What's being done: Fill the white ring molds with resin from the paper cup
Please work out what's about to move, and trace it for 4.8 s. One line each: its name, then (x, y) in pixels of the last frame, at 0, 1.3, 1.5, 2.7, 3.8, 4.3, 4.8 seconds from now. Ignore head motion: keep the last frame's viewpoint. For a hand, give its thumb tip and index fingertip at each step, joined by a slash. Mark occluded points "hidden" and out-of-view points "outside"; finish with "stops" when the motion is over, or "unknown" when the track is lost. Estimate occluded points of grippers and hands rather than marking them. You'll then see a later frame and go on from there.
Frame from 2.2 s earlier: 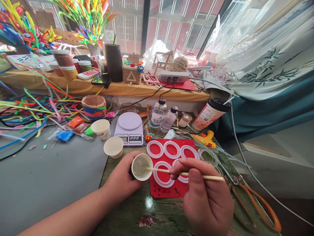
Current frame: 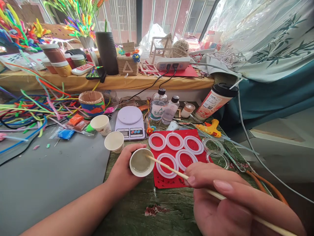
paper cup of resin: (142, 163) (142, 160) (143, 160) (140, 165) (139, 175) (140, 175) (142, 167)
wooden stirring stick: (211, 192) (206, 189) (209, 183) (204, 183) (194, 190) (194, 192) (194, 195)
left hand: (147, 165)/(143, 147) (147, 166)/(145, 149) (149, 168)/(148, 151) (155, 181)/(146, 150) (156, 189)/(148, 160) (156, 185)/(148, 161) (149, 171)/(148, 159)
right hand: (207, 187)/(209, 182) (211, 188)/(199, 178) (219, 182)/(213, 171) (240, 197)/(253, 187) (270, 229)/(242, 204) unknown

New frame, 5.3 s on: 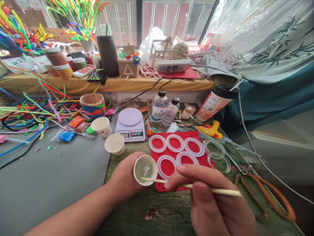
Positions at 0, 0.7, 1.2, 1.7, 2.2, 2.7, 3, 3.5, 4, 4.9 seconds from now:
wooden stirring stick: (190, 186) (188, 168) (194, 174) (192, 174) (188, 172) (188, 171) (189, 169) (188, 167) (190, 170) (186, 171)
right hand: (197, 185)/(181, 168) (195, 165)/(182, 151) (191, 169)/(180, 155) (191, 170)/(179, 158) (192, 166)/(183, 154) (194, 164)/(183, 153) (194, 165)/(182, 153) (189, 162)/(180, 149) (194, 163)/(184, 149) (195, 164)/(183, 151)

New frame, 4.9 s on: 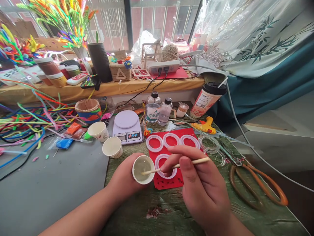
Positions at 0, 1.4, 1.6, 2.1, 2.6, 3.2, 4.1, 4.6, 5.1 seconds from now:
wooden stirring stick: (176, 167) (181, 164) (181, 164) (178, 167) (179, 163) (180, 162) (182, 165) (177, 162) (177, 167)

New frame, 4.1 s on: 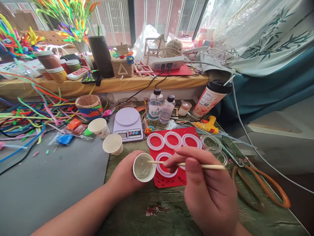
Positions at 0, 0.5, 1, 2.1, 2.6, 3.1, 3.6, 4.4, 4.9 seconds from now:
wooden stirring stick: (185, 165) (180, 162) (180, 166) (182, 164) (179, 165) (187, 165) (181, 164) (167, 148) (163, 148)
left hand: (150, 175)/(149, 163) (150, 175)/(149, 161) (150, 175)/(149, 162) (151, 176)/(150, 163) (150, 176)/(150, 163) (151, 176)/(150, 164) (151, 176)/(150, 163) (156, 189)/(154, 166) (150, 185)/(149, 159)
right hand: (185, 162)/(173, 151) (189, 158)/(174, 150) (190, 157)/(176, 152) (188, 156)/(176, 150) (187, 158)/(174, 151) (187, 162)/(175, 152) (186, 158)/(175, 149) (173, 137)/(170, 133) (183, 134)/(178, 133)

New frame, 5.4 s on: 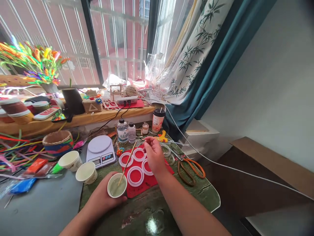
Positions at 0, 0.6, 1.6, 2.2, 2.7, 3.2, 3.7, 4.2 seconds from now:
thin iridescent plastic strip: (177, 143) (178, 144) (176, 127) (159, 206) outside outside outside outside
left hand: (126, 195)/(123, 179) (129, 199)/(121, 175) (104, 225)/(97, 198) outside/(133, 208) outside (105, 227)/(102, 227) (99, 219)/(100, 223) (110, 212)/(106, 217)
right hand: (145, 140)/(146, 137) (169, 153)/(170, 148) (184, 126)/(186, 121) (182, 187)/(176, 189) (147, 224)/(138, 222) (189, 168)/(188, 165) (181, 170)/(182, 165) (189, 169)/(189, 164)

